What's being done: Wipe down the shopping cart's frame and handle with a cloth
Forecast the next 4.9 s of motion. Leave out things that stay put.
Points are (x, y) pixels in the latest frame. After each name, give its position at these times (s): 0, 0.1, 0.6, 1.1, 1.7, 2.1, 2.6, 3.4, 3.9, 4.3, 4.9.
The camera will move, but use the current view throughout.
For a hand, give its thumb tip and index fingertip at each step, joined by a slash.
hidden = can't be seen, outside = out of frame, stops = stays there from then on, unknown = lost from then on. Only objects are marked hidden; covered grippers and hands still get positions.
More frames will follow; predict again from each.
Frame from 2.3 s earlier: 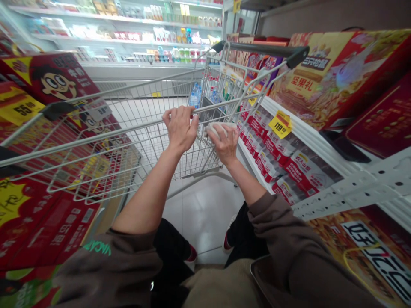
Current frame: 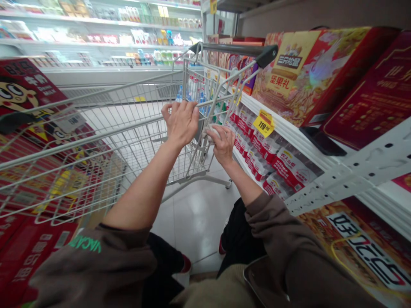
small white cloth: (215, 132) (212, 140) (213, 139) (223, 127) (220, 144) (220, 143) (216, 152) (219, 151) (219, 153) (221, 145) (218, 153)
left hand: (197, 109)/(201, 108) (196, 107)/(201, 109) (195, 108)/(199, 110) (194, 108)/(199, 110) (195, 109)/(199, 112) (193, 109)/(198, 110) (193, 110)/(198, 111) (194, 111)/(199, 111) (198, 129)/(196, 110) (184, 153)/(183, 140) (185, 163)/(184, 154)
right hand: (214, 139)/(206, 134) (212, 146)/(204, 142) (210, 144)/(203, 140) (222, 135)/(214, 129) (223, 148)/(214, 143) (224, 149)/(214, 143) (221, 155)/(211, 148) (223, 158)/(214, 145) (224, 159)/(216, 145) (225, 155)/(217, 141) (220, 159)/(212, 147)

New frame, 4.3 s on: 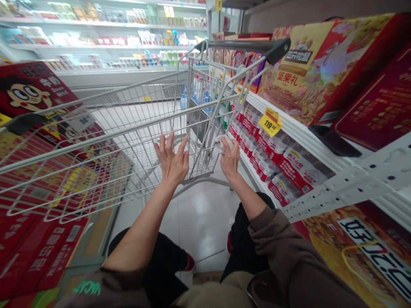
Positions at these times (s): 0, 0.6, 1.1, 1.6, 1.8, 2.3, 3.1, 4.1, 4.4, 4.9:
small white cloth: (225, 144) (222, 152) (221, 150) (227, 145) (218, 150) (219, 146) (218, 145) (204, 155) (208, 150) (204, 154)
left hand: (187, 152)/(187, 139) (189, 162)/(188, 153) (190, 161)/(189, 152) (190, 161)/(189, 151) (191, 161)/(189, 150) (192, 165)/(190, 152) (181, 167)/(174, 154) (185, 170)/(184, 157) (187, 170)/(185, 157) (184, 171)/(184, 157)
right hand: (229, 154)/(221, 139) (224, 159)/(216, 146) (225, 157)/(217, 144) (228, 155)/(223, 140) (221, 155)/(216, 142) (219, 155)/(218, 140) (218, 154)/(219, 138) (209, 158)/(200, 147) (211, 157)/(204, 145) (207, 160)/(200, 149)

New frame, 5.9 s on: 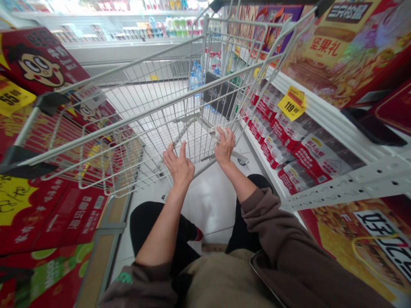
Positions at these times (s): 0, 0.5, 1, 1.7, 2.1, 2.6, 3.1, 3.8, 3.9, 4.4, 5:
metal wire shopping cart: (175, 108) (175, 108) (177, 107) (176, 107) (178, 107) (175, 110) (172, 112) (172, 117) (171, 116) (170, 116) (165, 121)
small white cloth: (219, 134) (216, 136) (204, 142) (208, 142) (197, 151) (197, 155) (195, 153) (156, 177) (168, 168) (157, 172) (129, 188)
left hand: (187, 160)/(184, 143) (174, 163)/(167, 150) (179, 164)/(169, 148) (161, 170)/(154, 157) (163, 174)/(157, 157) (148, 180)/(144, 169) (141, 187)/(133, 174) (119, 193)/(102, 185) (117, 194)/(98, 187) (108, 194)/(103, 186) (78, 207)/(87, 191)
right hand: (220, 142)/(215, 130) (219, 142)/(216, 130) (204, 147)/(199, 138) (210, 148)/(205, 138) (198, 155)/(192, 145) (200, 156)/(197, 146) (197, 160)/(193, 149) (161, 176)/(150, 171) (168, 171)/(160, 163) (162, 176)/(153, 168) (130, 194)/(114, 191)

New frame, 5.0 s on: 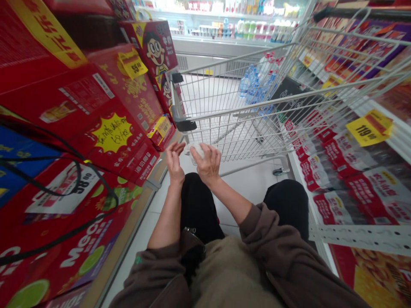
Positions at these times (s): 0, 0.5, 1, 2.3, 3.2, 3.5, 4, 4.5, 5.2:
small white cloth: (198, 153) (196, 156) (200, 156) (216, 160) (226, 155) (233, 149) (238, 147) (240, 147) (241, 153)
left hand: (174, 152)/(177, 143) (179, 152)/(197, 143) (183, 154)/(198, 143) (205, 147)/(214, 141) (207, 148)/(213, 142) (218, 144)/(220, 135) (219, 145)/(219, 139) stops
right hand: (198, 157)/(190, 151) (198, 162)/(192, 156) (199, 161)/(194, 157) (216, 161)/(211, 157) (229, 156)/(221, 151) (236, 152)/(226, 147) (240, 151)/(232, 145) (241, 152)/(233, 146) (240, 153)/(235, 153)

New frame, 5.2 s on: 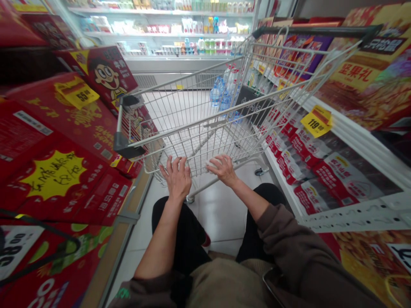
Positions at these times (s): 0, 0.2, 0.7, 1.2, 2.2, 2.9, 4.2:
small white cloth: (213, 166) (214, 164) (221, 161) (225, 156) (224, 155) (233, 149) (239, 150)
left hand: (186, 167)/(186, 158) (187, 168)/(184, 160) (208, 155)/(207, 150) (201, 158)/(204, 153) (208, 155)/(202, 145) (206, 156)/(206, 149) (230, 150)/(229, 140)
right hand: (212, 167)/(206, 167) (216, 167)/(207, 167) (222, 162)/(215, 161) (228, 159)/(219, 157) (224, 159)/(216, 155) (232, 155)/(223, 152) (240, 154)/(233, 150)

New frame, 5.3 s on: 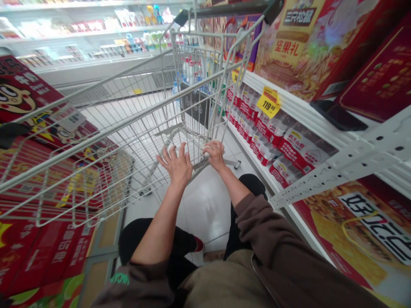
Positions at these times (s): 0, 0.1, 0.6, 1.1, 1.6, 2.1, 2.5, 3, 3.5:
metal wire shopping cart: (152, 121) (151, 122) (152, 119) (146, 121) (126, 131) (126, 137) (125, 138) (123, 136) (132, 136)
small white cloth: (208, 151) (209, 150) (218, 141) (223, 114) (181, 95) (124, 126) (139, 121) (111, 144) (146, 133)
left hand: (187, 154)/(184, 143) (187, 154)/(184, 144) (187, 154)/(184, 144) (185, 155)/(182, 144) (164, 161)/(162, 149) (35, 171)/(41, 183) (44, 163)/(56, 170) (103, 154)/(113, 158) (88, 158)/(115, 172)
right hand: (210, 151)/(203, 152) (211, 150)/(204, 151) (221, 147)/(213, 139) (226, 125)/(223, 108) (192, 115)/(177, 85) (143, 135)/(115, 115) (158, 127)/(129, 117) (133, 147)/(113, 140) (161, 137)/(147, 131)

